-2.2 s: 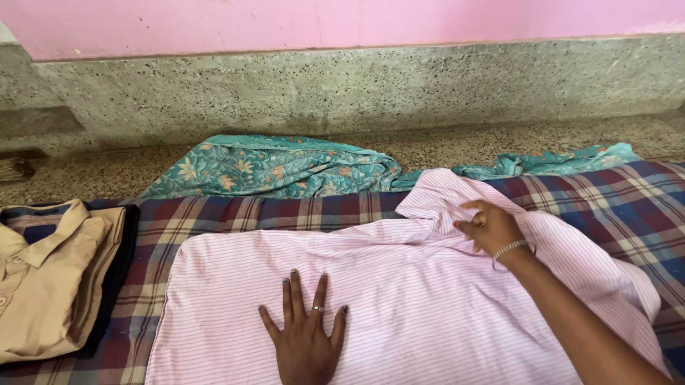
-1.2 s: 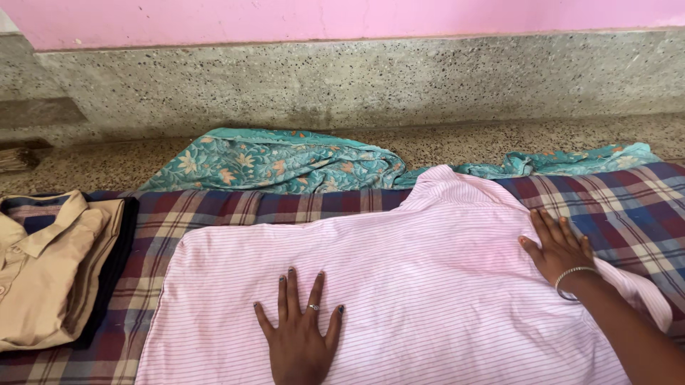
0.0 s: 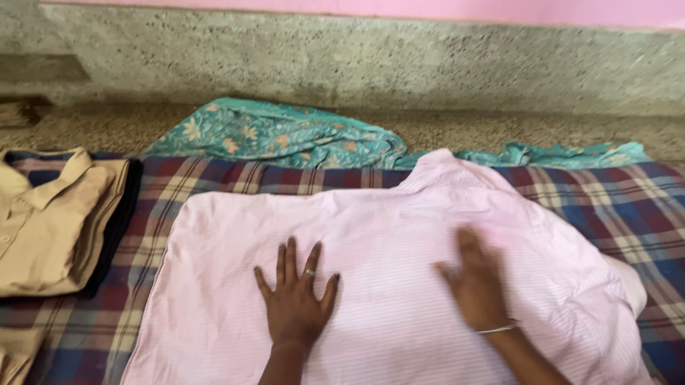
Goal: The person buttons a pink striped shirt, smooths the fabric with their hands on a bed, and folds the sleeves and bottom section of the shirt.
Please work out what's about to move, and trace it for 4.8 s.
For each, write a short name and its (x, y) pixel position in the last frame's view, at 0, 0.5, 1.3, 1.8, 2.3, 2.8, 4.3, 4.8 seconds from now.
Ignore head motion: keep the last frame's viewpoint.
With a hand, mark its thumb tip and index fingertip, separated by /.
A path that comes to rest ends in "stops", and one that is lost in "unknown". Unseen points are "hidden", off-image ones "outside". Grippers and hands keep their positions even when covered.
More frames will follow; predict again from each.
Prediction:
pink striped shirt: (394, 282) (394, 282) (394, 282) (394, 282) (393, 265) (404, 270) (412, 327) (408, 322)
left hand: (336, 280)/(317, 242) (338, 280)/(318, 244) (327, 238)/(304, 207) (292, 206)/(275, 182) (268, 203)/(263, 185) (262, 209)/(262, 203) (168, 276)/(162, 279) (191, 256)/(189, 270)
right hand: (437, 267)/(460, 232) (363, 284)/(377, 243) (461, 245)/(479, 215) (466, 227)/(487, 201) (469, 165)/(482, 154) (461, 186)/(462, 185) (392, 318)/(405, 286) (387, 305)/(404, 277)

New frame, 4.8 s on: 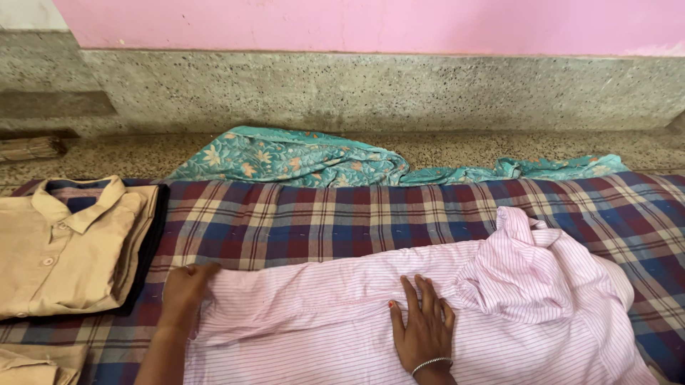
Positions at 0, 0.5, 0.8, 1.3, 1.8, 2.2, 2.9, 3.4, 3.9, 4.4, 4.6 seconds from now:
pink striped shirt: (412, 319) (409, 321) (408, 323) (409, 322) (411, 322) (410, 322) (412, 334) (412, 341) (412, 335) stops
left hand: (217, 267)/(214, 280) (192, 259)/(177, 257) (199, 263)/(179, 260) (210, 268)/(194, 267) (199, 269)/(190, 281) (200, 275)/(178, 279) (200, 306)/(190, 300) (183, 306)/(186, 302) (170, 340)/(194, 336) (302, 322)/(297, 297) (310, 333)/(295, 293)
right hand: (393, 304)/(407, 278) (393, 303)/(407, 279) (393, 304)/(407, 279) (394, 304)/(407, 278) (394, 303)/(410, 278) (405, 308)/(414, 288) (415, 315)/(416, 307) (414, 309)/(416, 303) (416, 318)/(416, 312) stops

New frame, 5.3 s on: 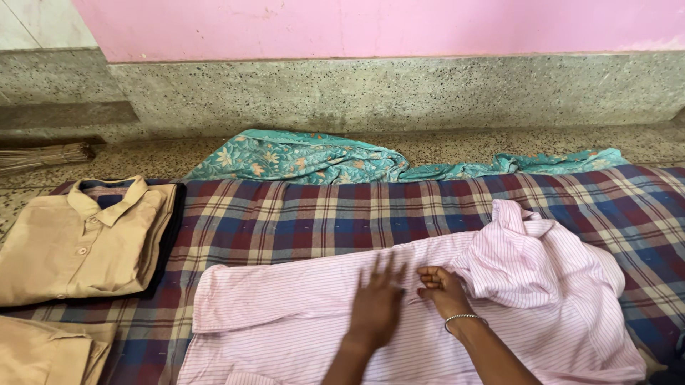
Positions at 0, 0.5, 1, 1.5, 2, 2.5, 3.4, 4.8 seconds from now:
left hand: (403, 291)/(405, 263) (418, 277)/(404, 243) (342, 283)/(326, 251) (271, 289)/(243, 264) (317, 293)/(295, 263) (328, 290)/(307, 263) stops
right hand: (418, 292)/(418, 275) (422, 294)/(416, 276) (423, 296)/(417, 279) (423, 295)/(418, 279) (421, 294)/(416, 277) (394, 284)/(398, 265) (417, 268)/(453, 238) (431, 286)/(459, 259)

